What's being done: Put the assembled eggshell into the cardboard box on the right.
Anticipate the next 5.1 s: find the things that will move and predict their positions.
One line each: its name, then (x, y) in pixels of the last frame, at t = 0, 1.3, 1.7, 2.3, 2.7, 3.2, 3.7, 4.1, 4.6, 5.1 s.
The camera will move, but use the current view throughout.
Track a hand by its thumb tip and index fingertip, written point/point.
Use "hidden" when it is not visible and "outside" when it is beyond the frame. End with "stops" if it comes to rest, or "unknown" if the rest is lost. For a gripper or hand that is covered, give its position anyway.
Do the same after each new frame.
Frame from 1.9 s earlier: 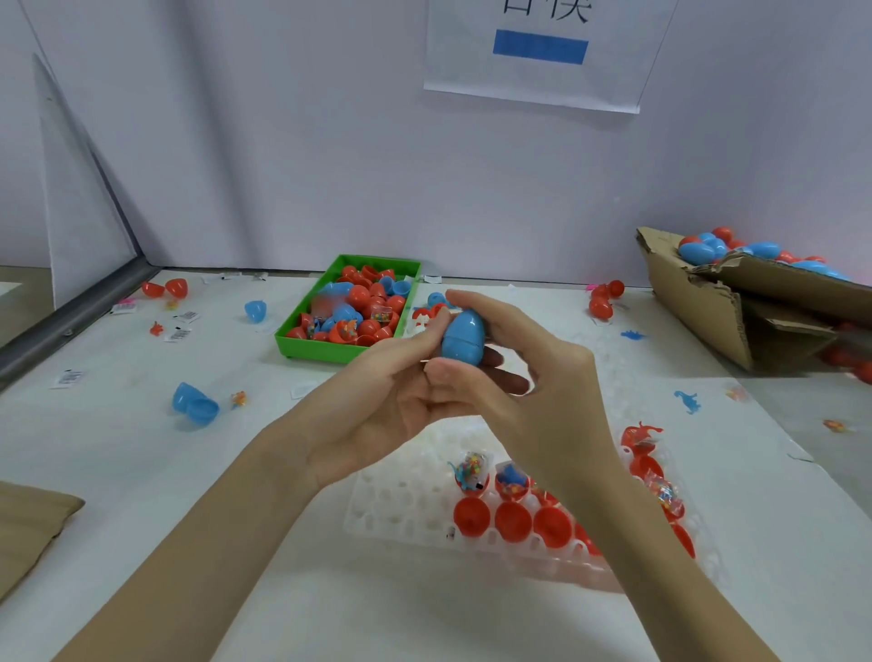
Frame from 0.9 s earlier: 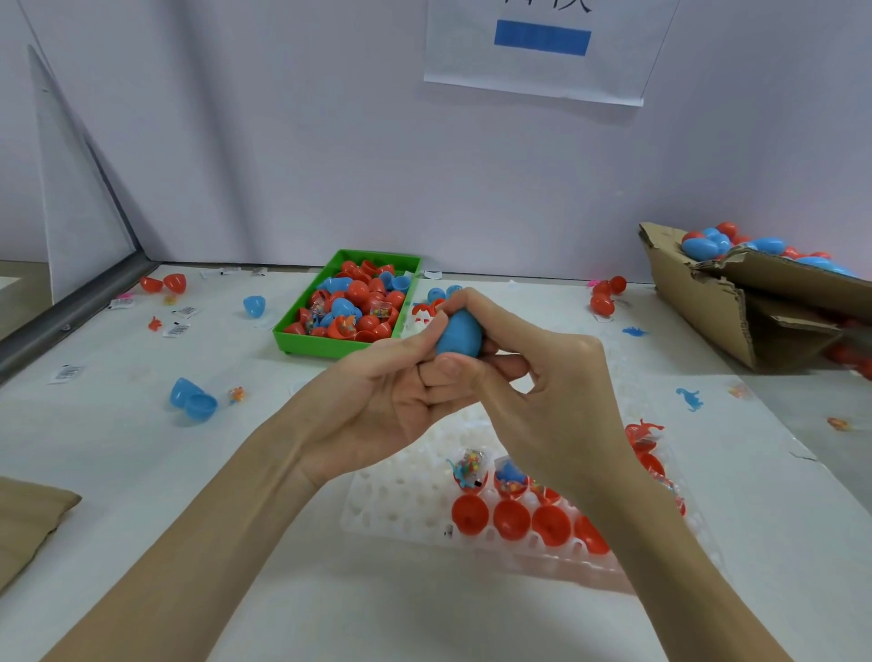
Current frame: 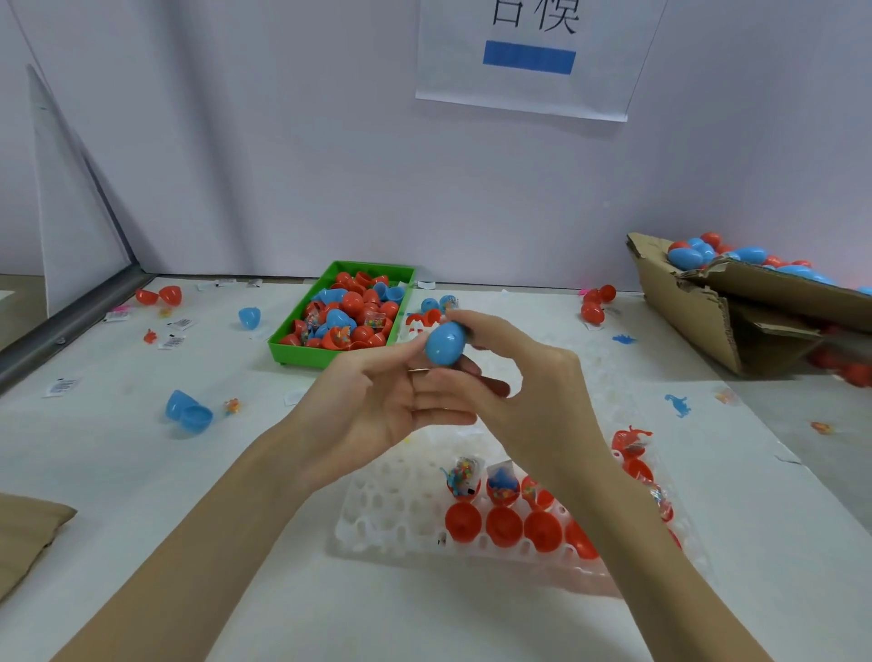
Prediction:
red plastic eggshell with toy: (463, 504) (463, 504) (463, 504) (465, 502) (468, 403) (462, 373) (483, 363) (467, 367) (471, 356) (469, 363)
left hand: (437, 338)/(480, 357) (468, 440)/(481, 424) (455, 493)/(490, 474) (470, 483)/(484, 462) (454, 385)/(459, 377) (451, 358)/(455, 351) (466, 378)/(489, 351) (446, 359)/(466, 333) (452, 350)/(464, 317) (462, 361)/(469, 344)
right hand: (439, 371)/(454, 311) (549, 343)/(518, 341) (539, 359)/(508, 361) (539, 361)/(509, 363) (515, 367)/(496, 353) (486, 367)/(476, 350) (480, 368)/(477, 338) (479, 370)/(465, 325) (481, 355)/(481, 337) (470, 364)/(475, 347)

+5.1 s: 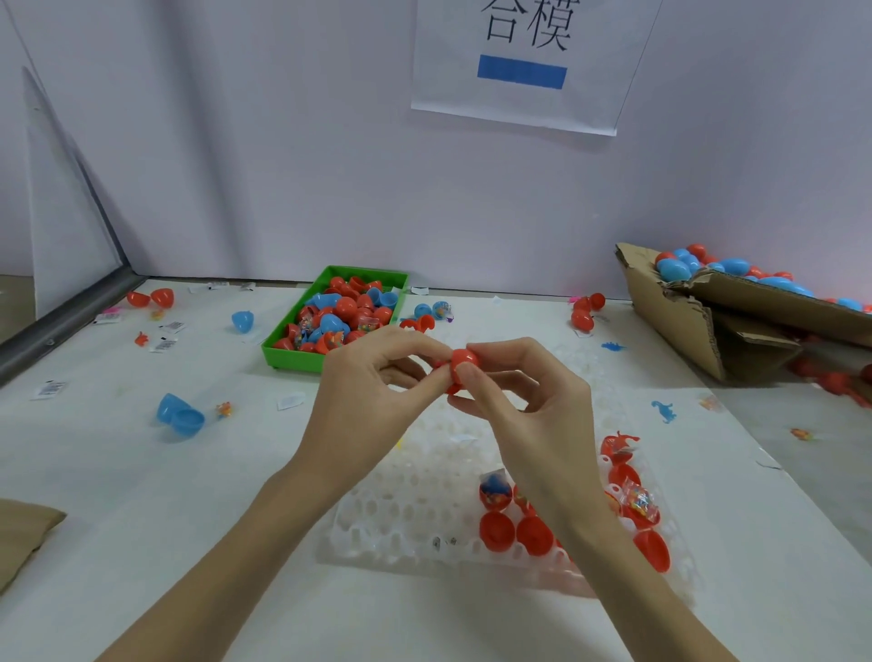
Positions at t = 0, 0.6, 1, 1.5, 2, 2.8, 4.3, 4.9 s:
red plastic eggshell with toy: (462, 369) (467, 358) (476, 352) (454, 357) (463, 348) (463, 351) (477, 349) (472, 367)
left hand: (455, 367)/(462, 351) (456, 353)/(453, 332) (454, 361)/(461, 337) (459, 358)/(435, 322) (465, 369)/(464, 319) (466, 377)/(473, 314) (441, 338)/(454, 320) (453, 354)/(479, 370)
right hand: (462, 370)/(468, 354) (464, 363)/(473, 341) (482, 354)/(480, 331) (464, 363)/(468, 338) (483, 352)/(477, 331) (493, 350)/(477, 347) (460, 369)/(483, 326) (454, 381)/(466, 327)

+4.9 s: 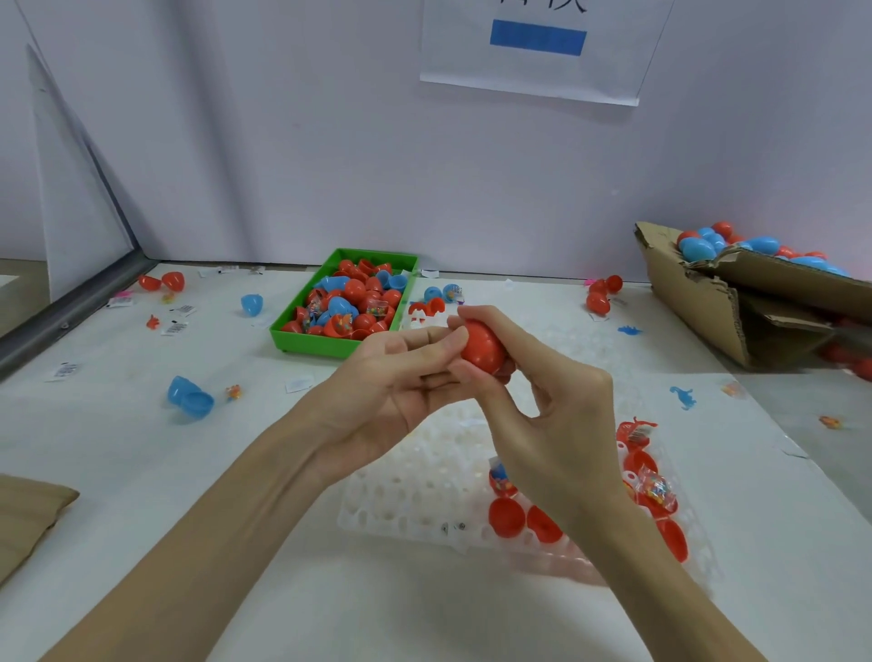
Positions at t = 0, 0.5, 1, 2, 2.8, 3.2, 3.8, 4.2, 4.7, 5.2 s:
red plastic eggshell with toy: (481, 348) (474, 354) (488, 342) (483, 348) (480, 351) (481, 348) (493, 335) (477, 333) stops
left hand: (461, 335)/(489, 352) (465, 347)/(487, 349) (460, 321)/(484, 330) (462, 333)/(490, 350) (470, 338)/(522, 356) (475, 334)/(522, 358) (472, 326)/(504, 348) (478, 338)/(495, 338) (464, 340)/(469, 304) (491, 376)/(487, 296)
right hand: (462, 363)/(475, 307) (455, 378)/(468, 306) (468, 360)/(485, 299) (467, 364)/(475, 307) (458, 373)/(464, 327) (462, 363)/(469, 310) (492, 344)/(485, 299) (479, 353)/(476, 305) (486, 347)/(471, 335) (489, 336)/(467, 336)

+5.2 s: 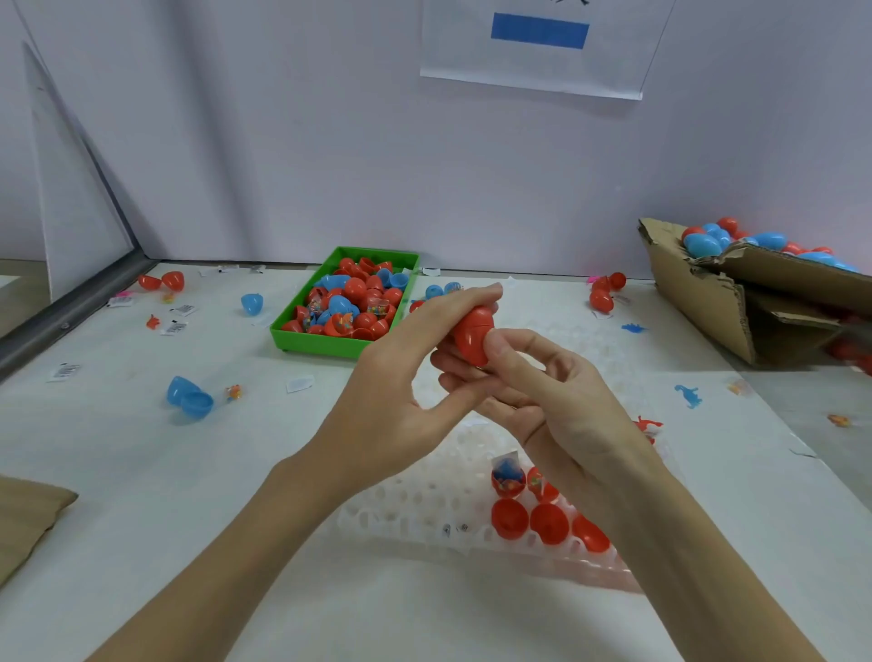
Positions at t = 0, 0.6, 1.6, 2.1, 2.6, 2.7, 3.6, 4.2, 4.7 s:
red plastic eggshell with toy: (473, 336) (476, 342) (484, 343) (497, 338) (479, 344) (478, 348) (479, 351) (478, 342) (477, 338)
left hand: (493, 376)/(489, 294) (478, 363)/(483, 296) (495, 363)/(499, 317) (469, 335)/(499, 301) (466, 339)/(490, 318) (462, 339)/(492, 322) (464, 336)/(510, 349) (466, 353)/(475, 313) (468, 349)/(481, 292)
right hand: (491, 334)/(469, 335) (489, 335)/(465, 331) (507, 329)/(460, 330) (492, 336)/(490, 317) (458, 366)/(496, 314) (456, 368)/(483, 297) (462, 373)/(471, 314) (496, 340)/(464, 330) (494, 344)/(463, 317)

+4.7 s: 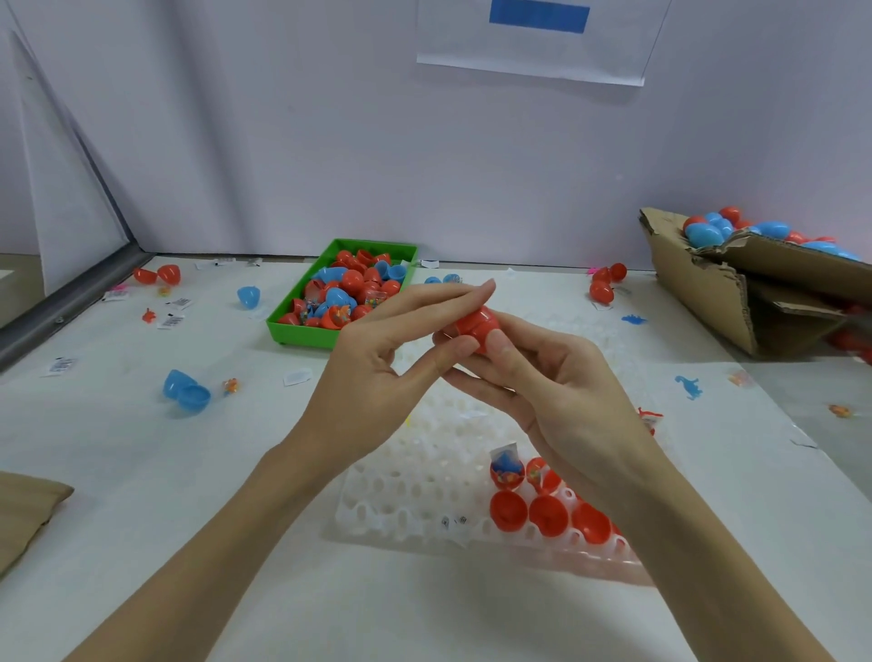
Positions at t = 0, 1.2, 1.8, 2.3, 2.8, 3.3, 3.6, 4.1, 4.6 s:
red plastic eggshell with toy: (476, 329) (480, 326) (473, 321) (486, 337) (472, 339) (473, 338) (477, 340) (487, 344) (486, 346)
left hand: (466, 340)/(479, 282) (471, 348)/(475, 285) (478, 346)/(463, 279) (485, 352)/(475, 299) (476, 360)/(455, 297) (474, 361)/(455, 296) (478, 362)/(465, 297) (484, 366)/(480, 297) (489, 369)/(484, 307)
right hand: (492, 334)/(461, 307) (493, 332)/(462, 312) (499, 323)/(471, 300) (503, 331)/(467, 312) (493, 330)/(460, 314) (492, 332)/(457, 318) (490, 340)/(456, 321) (496, 347)/(462, 330) (499, 344)/(460, 330)

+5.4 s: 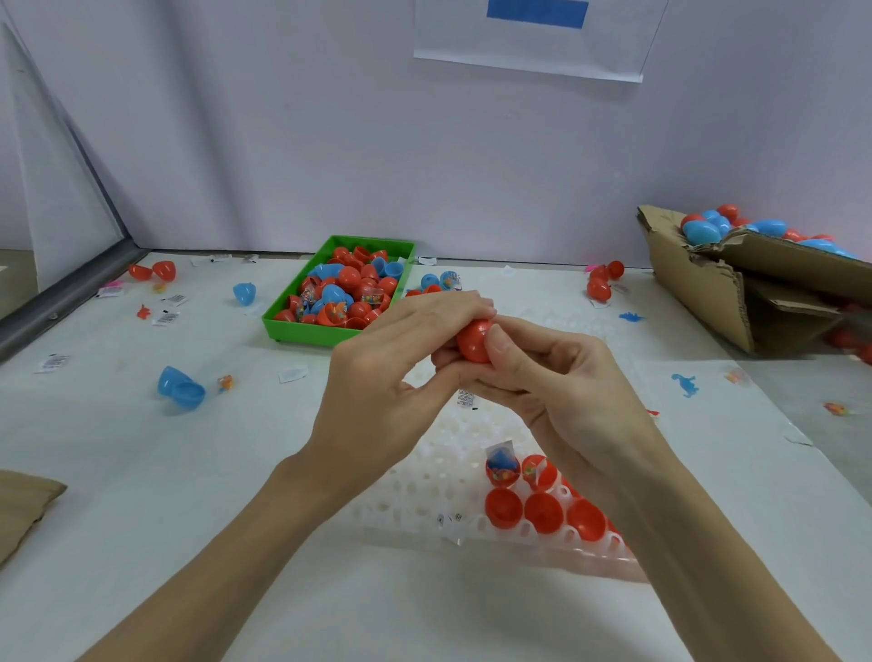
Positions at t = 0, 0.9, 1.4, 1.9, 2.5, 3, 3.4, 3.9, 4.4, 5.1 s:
red plastic eggshell with toy: (476, 341) (471, 339) (468, 338) (471, 341) (468, 341) (465, 335) (482, 330) (456, 330) (474, 340) (485, 319)
left hand: (471, 356)/(471, 302) (470, 360)/(455, 294) (470, 362)/(454, 298) (467, 365)/(457, 296) (471, 360)/(463, 297) (471, 354)/(463, 297) (468, 361)/(482, 293) (439, 322)/(477, 327) (456, 328)/(502, 346) (419, 290)/(455, 329)
right hand: (490, 335)/(456, 323) (487, 333)/(464, 306) (482, 337)/(461, 305) (482, 338)/(464, 304) (482, 335)/(469, 313) (480, 332)/(460, 315) (473, 344)/(484, 307) (461, 348)/(484, 286) (461, 362)/(472, 318) (480, 327)/(478, 286)

